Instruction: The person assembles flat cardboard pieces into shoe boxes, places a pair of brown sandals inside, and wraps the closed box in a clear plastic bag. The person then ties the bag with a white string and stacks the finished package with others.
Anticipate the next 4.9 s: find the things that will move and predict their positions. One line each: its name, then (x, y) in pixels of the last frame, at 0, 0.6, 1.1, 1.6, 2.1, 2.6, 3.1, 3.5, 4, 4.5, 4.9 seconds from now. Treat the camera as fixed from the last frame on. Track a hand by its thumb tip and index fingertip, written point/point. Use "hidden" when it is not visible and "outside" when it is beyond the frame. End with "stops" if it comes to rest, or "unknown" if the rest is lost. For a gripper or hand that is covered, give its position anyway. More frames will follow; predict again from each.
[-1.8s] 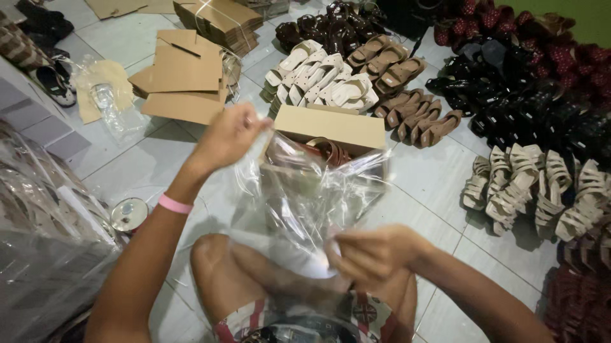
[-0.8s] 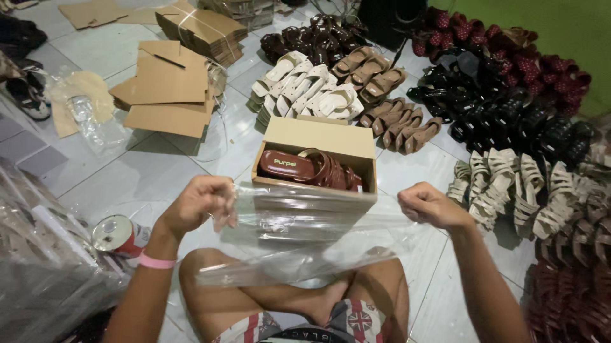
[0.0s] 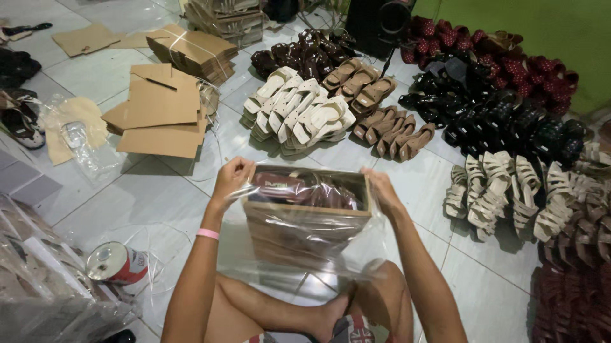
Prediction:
clear plastic bag: (305, 229) (307, 204) (307, 202) (315, 176) (308, 182) (299, 183) (303, 192) (309, 200) (309, 182) (302, 166) (308, 185)
stack of cardboard shoe boxes: (305, 214) (300, 209) (300, 209) (300, 209) (300, 209) (300, 209) (300, 209) (300, 209) (300, 209) (300, 209) (306, 200)
left hand: (253, 163)/(251, 170) (243, 198)/(240, 190) (257, 215)/(225, 191) (297, 230)/(295, 191) (288, 227)/(236, 218) (259, 243)/(252, 227) (252, 234)/(254, 233) (192, 196)/(215, 182) (203, 188)/(216, 173) (169, 105)/(120, 74) (254, 214)/(250, 214)
right hand: (364, 169)/(355, 175) (336, 209)/(337, 199) (362, 231)/(389, 205) (382, 130)/(393, 117) (318, 182)/(313, 148) (337, 136)/(338, 128) (351, 230)/(350, 224) (401, 198)/(402, 180) (417, 125)/(410, 119) (432, 96)/(469, 68) (354, 225)/(364, 217)

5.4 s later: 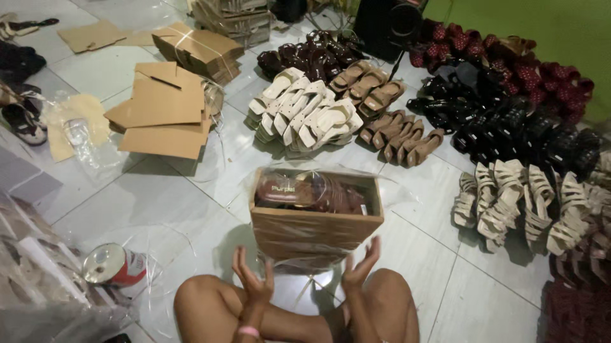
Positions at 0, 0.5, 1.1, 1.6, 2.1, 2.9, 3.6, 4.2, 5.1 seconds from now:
clear plastic bag: (315, 214) (314, 212) (336, 219) (333, 231) (334, 224) (335, 220) (341, 217) (338, 219) (318, 212)
stack of cardboard shoe boxes: (315, 217) (314, 212) (338, 216) (338, 226) (340, 220) (340, 216) (344, 214) (343, 215) (316, 209)
left hand: (268, 257)/(240, 243) (281, 245)/(256, 233) (298, 252)/(272, 247) (279, 266)/(275, 268) (299, 259)/(301, 259) (295, 262)/(297, 261) (292, 257)/(295, 257) (282, 241)/(287, 248) (299, 207)/(289, 224)
right hand: (350, 251)/(377, 239) (343, 238)/(356, 231) (342, 265)/(366, 265) (300, 285)/(304, 248) (303, 260)/(300, 242) (308, 267)/(308, 247) (313, 260)/(304, 237) (309, 253)/(301, 233) (309, 224)/(323, 176)

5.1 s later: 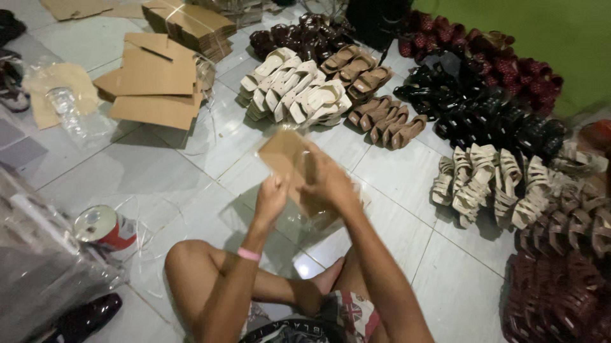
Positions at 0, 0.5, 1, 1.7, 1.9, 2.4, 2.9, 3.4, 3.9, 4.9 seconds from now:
clear plastic bag: (305, 179) (312, 182) (307, 177) (303, 202) (323, 236) (338, 269) (355, 283) (365, 273) (343, 250) (341, 254)
stack of cardboard shoe boxes: (304, 176) (312, 180) (305, 177) (303, 202) (322, 240) (342, 282) (356, 294) (362, 285) (344, 262) (342, 266)
left hand: (288, 175)/(278, 191) (302, 143)/(291, 146) (256, 155)/(265, 132) (305, 211)/(278, 198) (309, 319)/(267, 263) outside/(321, 306) (373, 317)/(356, 304) (374, 325)/(362, 306) (332, 341)/(321, 327) (369, 305)/(322, 296)
right hand: (298, 190)/(311, 144) (303, 174)/(335, 132) (318, 169)/(326, 132) (338, 204)/(339, 194) (403, 276)/(378, 229) outside/(385, 310) outside outside (345, 282)/(349, 293) (289, 303)/(318, 293)

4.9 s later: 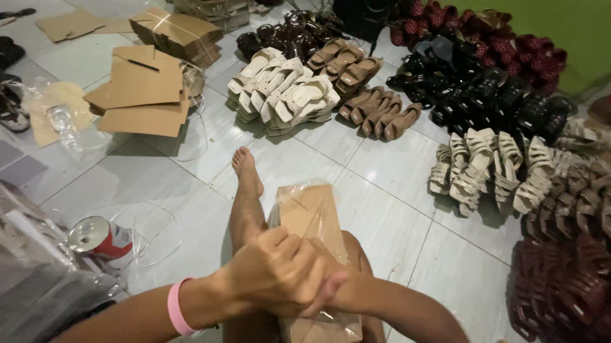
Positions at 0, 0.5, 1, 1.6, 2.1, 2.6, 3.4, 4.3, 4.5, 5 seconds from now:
clear plastic bag: (313, 233) (310, 258) (309, 267) (305, 253) (311, 253) (314, 255) (318, 257) (304, 267) (304, 274) (311, 268)
stack of cardboard shoe boxes: (313, 243) (291, 258) stops
left hand: (333, 273)/(293, 270) (347, 259)/(328, 270) (324, 273)/(311, 270) (328, 283)/(298, 263) (313, 259)/(305, 257) (308, 267)/(309, 251) (318, 268)/(316, 261) (307, 262)/(307, 239) (307, 261)/(301, 262) (276, 296)/(287, 267)
right hand: (271, 282)/(298, 272) (270, 292)/(282, 278) (302, 290)/(281, 278) (320, 237)/(315, 242) (325, 248)/(323, 237) (323, 262)/(316, 243) (331, 261)/(326, 248) (329, 268)/(323, 272) (332, 278)/(328, 284) (337, 276)/(334, 290)

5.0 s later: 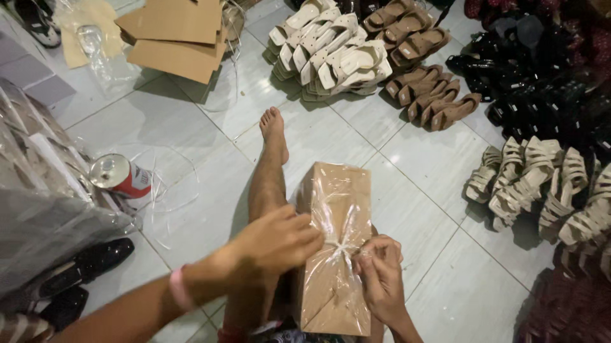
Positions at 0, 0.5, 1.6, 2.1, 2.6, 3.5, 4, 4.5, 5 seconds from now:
clear plastic bag: (336, 248) (333, 246) (329, 236) (328, 241) (324, 242) (229, 231) (273, 126) (318, 39) outside
stack of cardboard shoe boxes: (336, 248) (336, 248) (336, 248) (336, 248) (336, 248) (236, 245) (284, 153) outside outside
left hand: (298, 267)/(314, 243) (339, 244)/(357, 238) (320, 255)/(328, 237) (322, 254)/(330, 244) (314, 244)/(325, 238) (193, 257)/(153, 228) (183, 170)/(149, 103) outside outside
right hand: (360, 260)/(352, 272) (343, 279)/(346, 276) (339, 251)/(337, 235) (333, 269)/(348, 248) (338, 235)/(337, 231) (301, 209)/(295, 219) (389, 157)/(388, 165) (446, 55)/(444, 51) outside

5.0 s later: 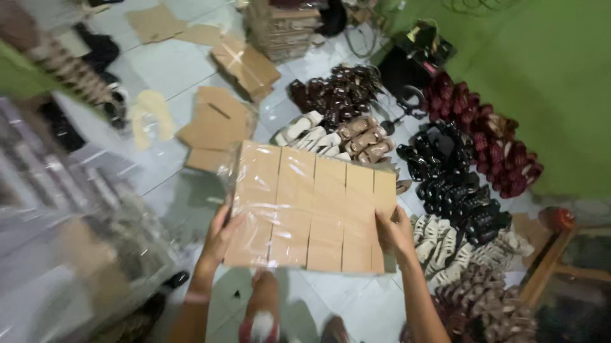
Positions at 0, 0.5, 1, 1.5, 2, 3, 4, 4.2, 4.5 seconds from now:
clear plastic bag: (310, 208) (275, 122) outside outside outside outside hidden hidden hidden
stack of cardboard shoe boxes: (313, 209) (277, 120) outside outside outside outside hidden hidden hidden
black pen: (220, 110) (220, 110) (220, 110) (220, 110) (220, 110) (220, 110) (214, 86) (263, 101) (282, 122)
pile of flat cardboard box blanks: (216, 129) (216, 129) (216, 129) (216, 129) (216, 129) (216, 129) (209, 111) (214, 116) (236, 126)
left hand: (243, 211)/(242, 194) (183, 101)/(191, 95) outside outside outside (224, 45)/(226, 54) (171, 81)/(179, 90) (170, 99)/(178, 104) (203, 121)/(214, 122)
right hand: (380, 206)/(385, 199) (354, 137)/(366, 136) (308, 19)/(329, 18) outside outside (258, 49)/(256, 40) (219, 61)/(220, 60) (254, 76)/(253, 82) (270, 95)/(261, 101)

